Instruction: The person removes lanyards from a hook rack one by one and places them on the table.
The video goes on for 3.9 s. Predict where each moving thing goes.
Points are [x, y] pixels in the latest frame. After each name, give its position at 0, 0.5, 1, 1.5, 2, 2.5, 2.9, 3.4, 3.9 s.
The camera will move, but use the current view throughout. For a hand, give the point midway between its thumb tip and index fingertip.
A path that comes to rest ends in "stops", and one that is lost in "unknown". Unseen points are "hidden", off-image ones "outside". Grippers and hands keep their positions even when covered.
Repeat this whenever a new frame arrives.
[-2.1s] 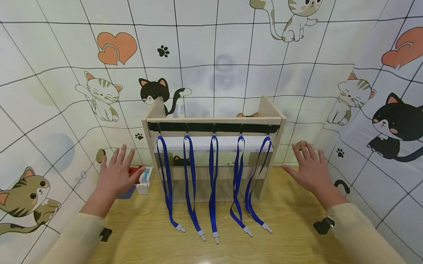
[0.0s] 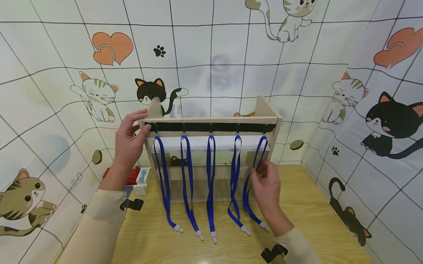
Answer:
blue lanyard with white clip: [249, 183] [249, 182] [253, 180] [255, 176] [264, 167] [280, 164] [291, 154] [288, 142] [288, 136]
right hand: [259, 169] [260, 167] [259, 167] [262, 163] [274, 153] [292, 143] [299, 131] [298, 122] [297, 119]

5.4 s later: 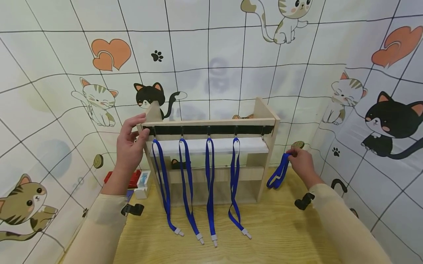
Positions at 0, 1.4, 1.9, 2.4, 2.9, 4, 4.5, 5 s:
blue lanyard with white clip: [280, 172] [277, 183] [278, 188] stops
right hand: [291, 155] [292, 175] [299, 177] [295, 178] [285, 170] [238, 166] [232, 165] [233, 167]

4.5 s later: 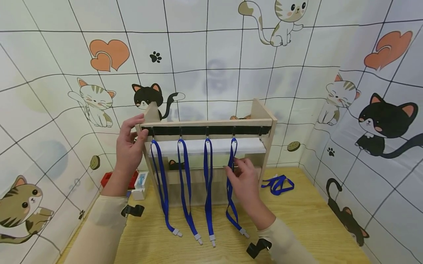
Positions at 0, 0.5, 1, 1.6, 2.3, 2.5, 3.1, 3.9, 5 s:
blue lanyard with white clip: [230, 185] [228, 185] [230, 184] [232, 180] [256, 174] [261, 172] [289, 168] [305, 169] [289, 197]
right hand: [230, 166] [231, 167] [232, 167] [241, 158] [265, 150] [272, 149] [303, 144] [317, 145] [296, 170]

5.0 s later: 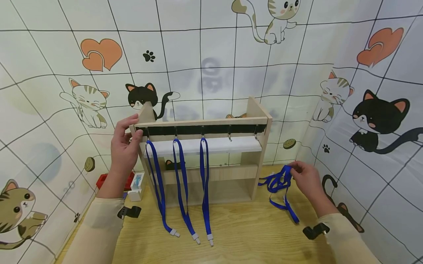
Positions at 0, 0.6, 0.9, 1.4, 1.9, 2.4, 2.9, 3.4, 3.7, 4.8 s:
blue lanyard with white clip: [284, 194] [280, 199] [279, 202] [278, 201] [282, 205] stops
right hand: [292, 168] [295, 181] [296, 186] [298, 190] [298, 188] [288, 176] [259, 173] [228, 172] [218, 171] [201, 175]

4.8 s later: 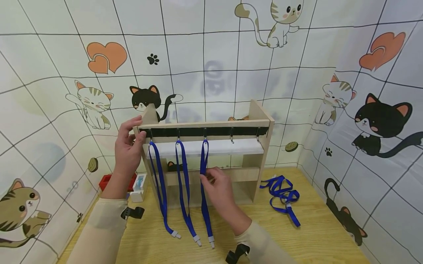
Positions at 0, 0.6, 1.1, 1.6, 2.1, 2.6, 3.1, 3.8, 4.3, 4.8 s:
blue lanyard with white clip: [204, 191] [204, 189] [207, 194] [217, 189] [246, 178] [269, 181] [267, 198] [267, 219] [263, 222] [263, 223]
right hand: [203, 177] [205, 176] [210, 169] [225, 163] [253, 156] [276, 155] [274, 173] [267, 195] [262, 202] [259, 205]

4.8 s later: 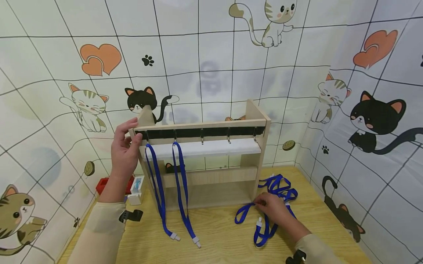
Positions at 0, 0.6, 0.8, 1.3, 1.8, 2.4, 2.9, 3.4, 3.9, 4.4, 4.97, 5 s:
blue lanyard with white clip: [182, 193] [182, 193] [182, 193] [182, 193] [182, 193] [180, 193] [178, 194] [178, 192] [177, 184] [181, 177] [201, 175] [202, 175]
right hand: [258, 205] [256, 202] [249, 198] [218, 182] [188, 176] [175, 175] [172, 177] [175, 178] [177, 174] [177, 166] [201, 170] [203, 170]

